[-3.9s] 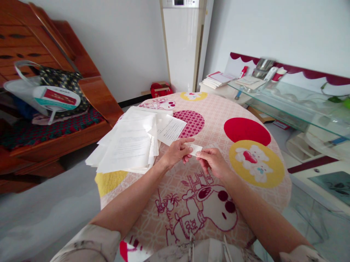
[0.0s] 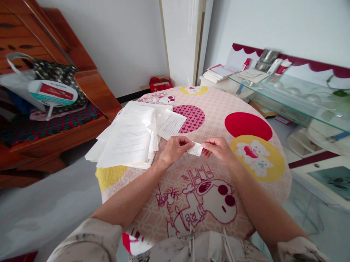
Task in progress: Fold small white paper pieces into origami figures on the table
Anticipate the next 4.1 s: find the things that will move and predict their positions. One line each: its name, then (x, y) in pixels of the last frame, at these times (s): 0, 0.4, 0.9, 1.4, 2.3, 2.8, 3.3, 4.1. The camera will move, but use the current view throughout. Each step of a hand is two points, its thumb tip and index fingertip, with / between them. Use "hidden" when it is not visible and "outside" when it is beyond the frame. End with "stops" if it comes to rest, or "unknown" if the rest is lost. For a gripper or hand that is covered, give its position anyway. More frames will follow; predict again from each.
small folded white origami piece: (196, 149) (196, 149) (197, 151) (199, 152) (198, 156) (200, 143) (194, 154) (196, 156)
left hand: (194, 144)/(190, 149) (195, 144)/(188, 149) (198, 144)/(191, 150) (197, 150)/(193, 155) (199, 148)/(196, 151) (195, 145)/(194, 145) (189, 148)/(193, 148) (192, 160)/(194, 163)
right hand: (201, 145)/(202, 151) (201, 144)/(202, 149) (198, 147)/(200, 152) (197, 147)/(201, 155) (197, 150)/(201, 157) (199, 146)/(204, 153) (199, 155)/(197, 159) (200, 160)/(203, 167)

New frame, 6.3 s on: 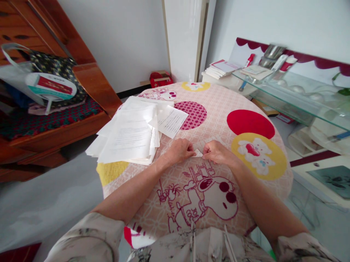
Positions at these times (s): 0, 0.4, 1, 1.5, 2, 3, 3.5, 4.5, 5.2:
small folded white origami piece: (198, 154) (198, 153) (197, 154) (197, 154) (197, 153) (197, 145) (196, 145) (198, 143) (199, 142)
left hand: (193, 153)/(191, 155) (193, 152)/(190, 155) (193, 152)/(189, 156) (192, 152)/(191, 153) (193, 153)/(193, 153) (198, 145)/(193, 150) (200, 146)/(194, 149) stops
right hand: (204, 158)/(206, 159) (203, 156)/(207, 160) (202, 155)/(205, 159) (203, 155)/(205, 157) (201, 155)/(201, 155) (200, 144)/(203, 152) (199, 146)/(201, 152) (201, 143)/(205, 151) (203, 144)/(205, 151)

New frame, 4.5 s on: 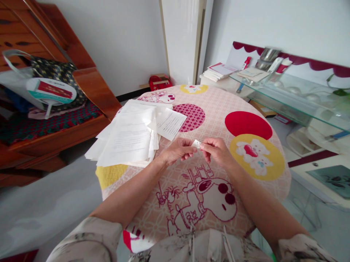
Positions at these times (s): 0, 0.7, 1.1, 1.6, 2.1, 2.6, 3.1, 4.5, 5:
left hand: (200, 150)/(194, 152) (201, 148)/(192, 153) (201, 145)/(193, 155) (196, 140)/(192, 154) (196, 140)/(194, 151) (195, 139)/(193, 150) (193, 136)/(189, 150) (191, 148)/(192, 150) (186, 147)/(188, 149)
right hand: (199, 146)/(204, 153) (201, 146)/(204, 153) (199, 147)/(202, 155) (198, 147)/(201, 156) (200, 147)/(199, 149) (201, 147)/(195, 142) (199, 147)/(196, 137) (199, 149)/(196, 154) (203, 149)/(202, 152)

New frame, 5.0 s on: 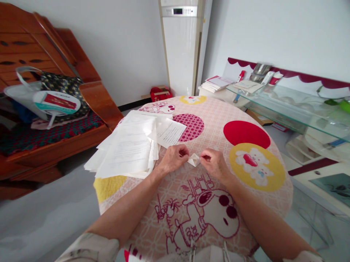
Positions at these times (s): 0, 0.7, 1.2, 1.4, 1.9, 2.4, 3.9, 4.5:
right hand: (202, 158)/(202, 162) (206, 160)/(204, 161) (204, 159)/(201, 161) (203, 159)/(196, 161) (200, 158)/(199, 161) (203, 160)/(199, 157) (201, 159)/(207, 167) (201, 159)/(206, 167)

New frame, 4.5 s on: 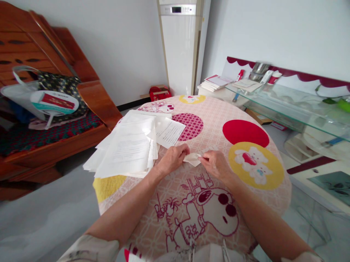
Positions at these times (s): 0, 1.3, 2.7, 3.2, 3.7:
small folded white origami piece: (193, 159) (194, 157) (195, 154) (206, 129) (203, 116)
left hand: (183, 154)/(188, 156) (185, 155)/(184, 160) (190, 155)/(191, 147) (183, 152)/(187, 146) (183, 154)/(188, 150)
right hand: (200, 158)/(206, 166) (202, 155)/(210, 163) (204, 157)/(202, 160) (212, 132)/(208, 135) (208, 120)/(203, 120)

